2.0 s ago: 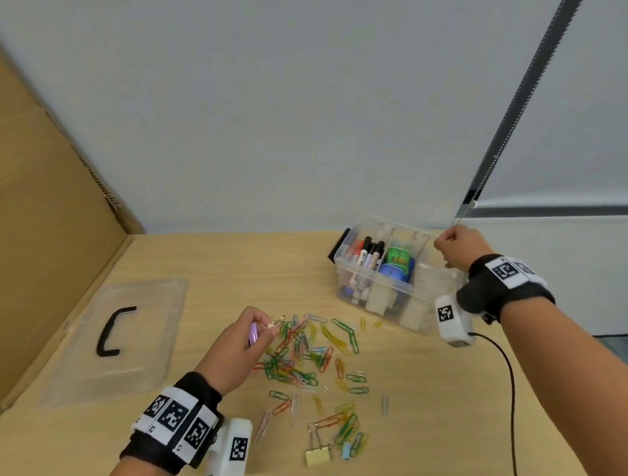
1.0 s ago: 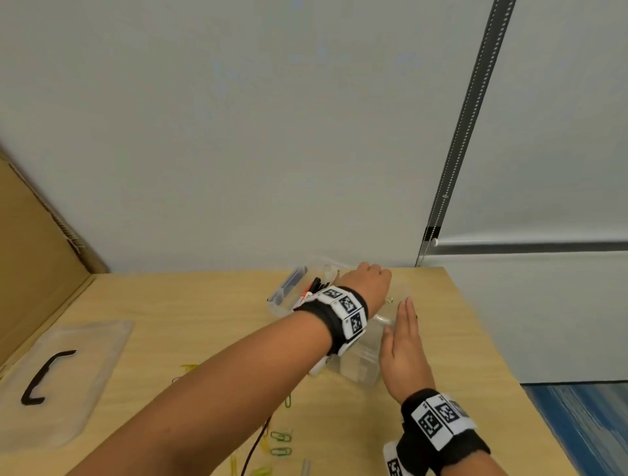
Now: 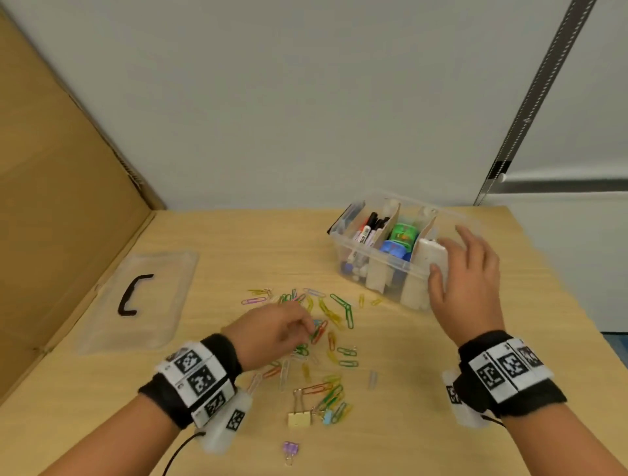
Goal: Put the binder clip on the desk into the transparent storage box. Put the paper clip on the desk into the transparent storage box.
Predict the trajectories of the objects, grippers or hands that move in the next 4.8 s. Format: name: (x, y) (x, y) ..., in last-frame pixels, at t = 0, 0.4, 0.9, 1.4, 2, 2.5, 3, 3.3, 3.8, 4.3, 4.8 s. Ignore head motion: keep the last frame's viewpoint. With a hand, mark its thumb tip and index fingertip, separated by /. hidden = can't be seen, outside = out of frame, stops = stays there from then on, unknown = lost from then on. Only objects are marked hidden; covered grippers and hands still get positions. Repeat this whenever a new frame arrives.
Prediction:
yellow binder clip: (299, 418) (299, 423) hidden hidden (293, 333) (360, 285) hidden hidden hidden hidden hidden
light blue binder clip: (328, 417) (326, 416) (328, 407) (328, 402) (449, 208) hidden hidden hidden hidden hidden hidden
pile of colored paper clips: (316, 339) (316, 339) (316, 339) (316, 339) (316, 339) (316, 339) (316, 339) (316, 339) (316, 339) (303, 336) (300, 336)
left hand: (307, 332)/(316, 330) (293, 429)/(322, 411) (284, 432)/(305, 408) (300, 443)/(303, 434) (305, 333)/(312, 334) (373, 281)/(380, 283) (439, 236)/(435, 227) (427, 219)/(435, 208) (260, 350)/(252, 336) (266, 338)/(267, 328) (248, 326)/(259, 308)
right hand: (435, 268)/(442, 244) (327, 427)/(331, 410) (319, 410)/(323, 392) (322, 411)/(323, 393) (446, 214)/(448, 202) (461, 249)/(467, 230) (462, 251)/(467, 227) (461, 254)/(466, 230) (351, 398)/(360, 349) (325, 333)/(335, 324) (339, 324)/(330, 301)

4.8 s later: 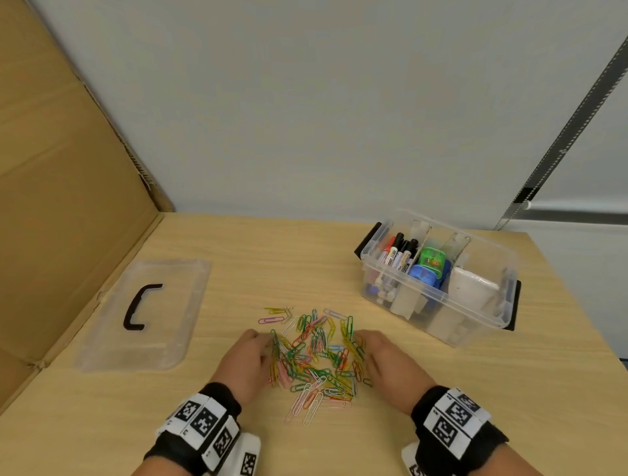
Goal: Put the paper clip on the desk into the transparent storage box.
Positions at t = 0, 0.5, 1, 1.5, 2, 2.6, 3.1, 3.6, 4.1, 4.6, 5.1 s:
transparent storage box: (437, 280) (437, 280) (437, 280) (437, 280) (437, 280) (437, 280) (437, 280) (437, 280) (418, 275) (376, 271) (373, 267)
bunch of yellow and green paper clips: hidden hidden hidden hidden hidden (384, 316) (475, 272) hidden hidden hidden hidden
bunch of green and red paper clips: hidden hidden hidden hidden hidden (297, 324) (301, 320) (300, 321) (314, 322) (399, 267) hidden
left hand: (267, 350)/(277, 329) (269, 380)/(263, 375) (264, 321)/(285, 297) (294, 405)/(296, 327) (293, 353)/(307, 335) (298, 333)/(306, 318) (301, 330)/(308, 315) (300, 332)/(307, 315) (312, 339)/(320, 324) (394, 279)/(401, 261) (416, 280)/(409, 287)
right hand: (366, 354)/(355, 327) (343, 352)/(333, 321) (340, 326)/(336, 303) (339, 390)/(341, 324) (348, 354)/(332, 336) (384, 315)/(374, 310) (491, 267)/(478, 261) (467, 290)/(450, 280) (491, 278)/(495, 266) (440, 267)/(447, 250) (441, 267)/(449, 248)

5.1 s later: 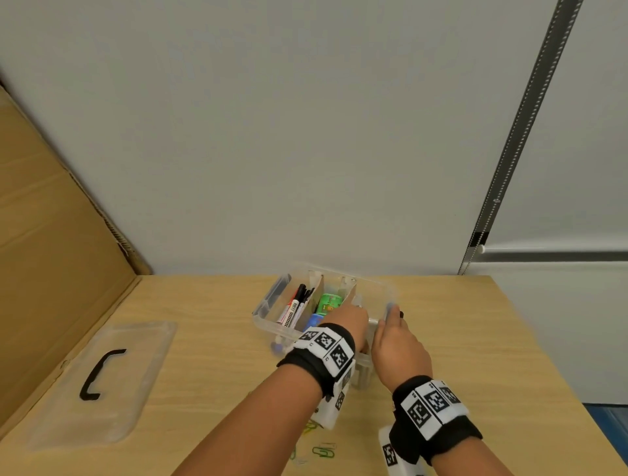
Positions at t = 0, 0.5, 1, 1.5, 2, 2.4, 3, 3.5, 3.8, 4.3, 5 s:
pile of colored paper clips: (314, 439) (314, 439) (268, 418) (276, 409) (288, 429) stops
bunch of red and green paper clips: hidden hidden hidden hidden (299, 366) (349, 305) hidden hidden hidden hidden hidden
bunch of pink and orange paper clips: hidden hidden hidden hidden (239, 400) (225, 389) (221, 383) (266, 328) (349, 295) hidden hidden
left hand: (359, 335)/(353, 343) (271, 347)/(282, 337) (256, 471)/(254, 391) (258, 418)/(262, 405) (245, 408)/(251, 402) (232, 395)/(237, 389) (228, 391)/(231, 382) (273, 340)/(279, 326) (358, 301)/(359, 292) (344, 321)/(352, 314) (222, 455)/(235, 418)
right hand: (381, 320)/(392, 299) (381, 323)/(390, 305) (290, 430)/(276, 391) (293, 408)/(286, 394) (296, 378)/(292, 363) (344, 317)/(345, 299) (352, 339)/(362, 326) (377, 341)/(381, 314) (375, 342)/(381, 317) (375, 344)/(381, 321) (279, 455)/(303, 405)

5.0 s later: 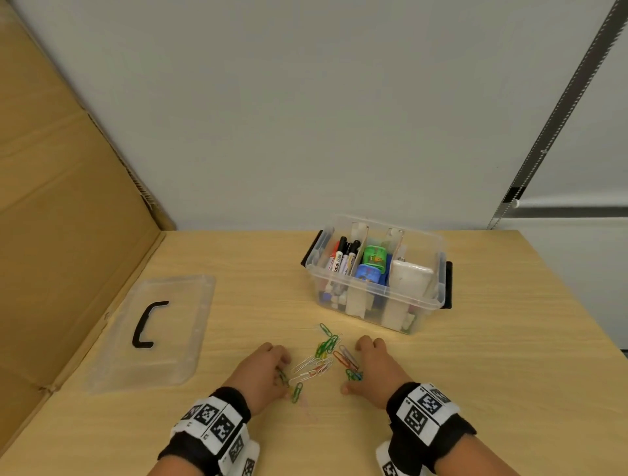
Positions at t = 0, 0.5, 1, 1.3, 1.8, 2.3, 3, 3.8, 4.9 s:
few green and red paper clips: hidden hidden hidden hidden (352, 351) (413, 266) hidden hidden hidden
few white paper clips: hidden hidden hidden hidden (300, 343) (297, 323) (333, 307) hidden hidden
left hand: (287, 392)/(293, 359) (323, 409)/(308, 339) (320, 381)/(318, 330) (314, 356)/(322, 344) (304, 347)/(308, 336) (299, 331)/(302, 317) (333, 320)/(335, 303) (420, 273)/(427, 272) (294, 370)/(294, 357)
right hand: (341, 390)/(355, 348) (332, 357)/(313, 328) (338, 398)/(333, 333) (339, 360)/(327, 351) (351, 354)/(345, 352) (413, 265)/(405, 260) (439, 287)/(434, 267) (442, 298)/(434, 271) (348, 367)/(338, 352)

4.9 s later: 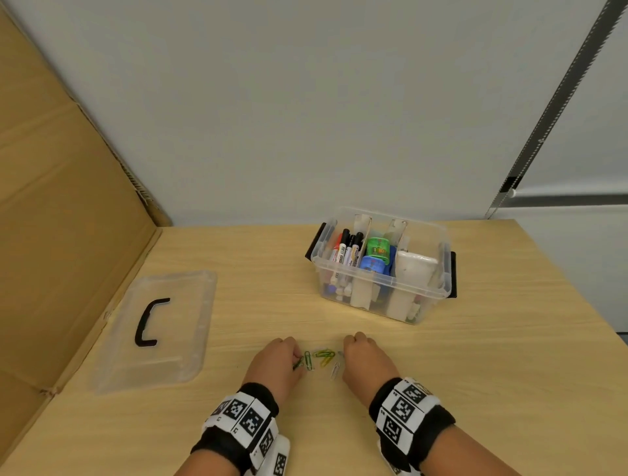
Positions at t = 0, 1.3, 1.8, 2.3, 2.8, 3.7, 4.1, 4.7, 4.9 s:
pile of colored paper clips: (322, 358) (322, 358) (322, 358) (322, 358) (322, 358) (366, 303) (391, 272) hidden hidden
few green paper clips: hidden hidden hidden (284, 352) (287, 358) (293, 368) (266, 333) (293, 313) (309, 314)
left hand: (303, 362)/(301, 350) (299, 388)/(295, 392) (306, 409)/(306, 403) (288, 349)/(285, 359) (292, 337)/(295, 353) (298, 372)/(292, 368) (283, 334)/(281, 343) (309, 313)/(304, 322) (325, 314)/(321, 323)
right hand: (356, 357)/(345, 344) (332, 376)/(336, 371) (368, 337)/(363, 346) (347, 369)/(355, 367) (333, 335)/(345, 342) (331, 353)/(324, 341) (379, 281)/(377, 284) (411, 261)/(399, 268) (444, 259)/(437, 249)

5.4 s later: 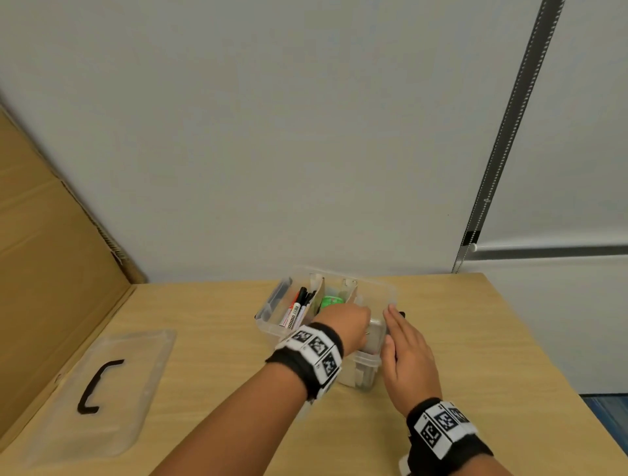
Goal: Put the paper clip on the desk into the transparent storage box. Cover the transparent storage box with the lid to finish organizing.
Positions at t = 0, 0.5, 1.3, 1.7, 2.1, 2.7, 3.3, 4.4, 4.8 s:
transparent storage box: (329, 326) (329, 326) (329, 326) (329, 326) (329, 326) (329, 326) (329, 326) (312, 338) (311, 338)
clear lid with black handle: (104, 395) (104, 395) (104, 395) (109, 394) (133, 382) (196, 334) (327, 291) (315, 315) (317, 315)
left hand: (362, 328)/(360, 325) (375, 336)/(375, 338) (116, 389)/(95, 370) (101, 399)/(66, 382) (95, 385)/(65, 374) (142, 317)/(147, 282) (263, 292)/(252, 261) (276, 322)/(252, 301) (281, 330)/(244, 303)
right hand: (387, 340)/(383, 311) (388, 342)/(382, 312) (254, 364)/(257, 331) (153, 405)/(162, 375) (161, 395)/(169, 357) (213, 298)/(244, 258) (388, 290)/(391, 291) (334, 305)/(379, 293) (326, 310)/(377, 289)

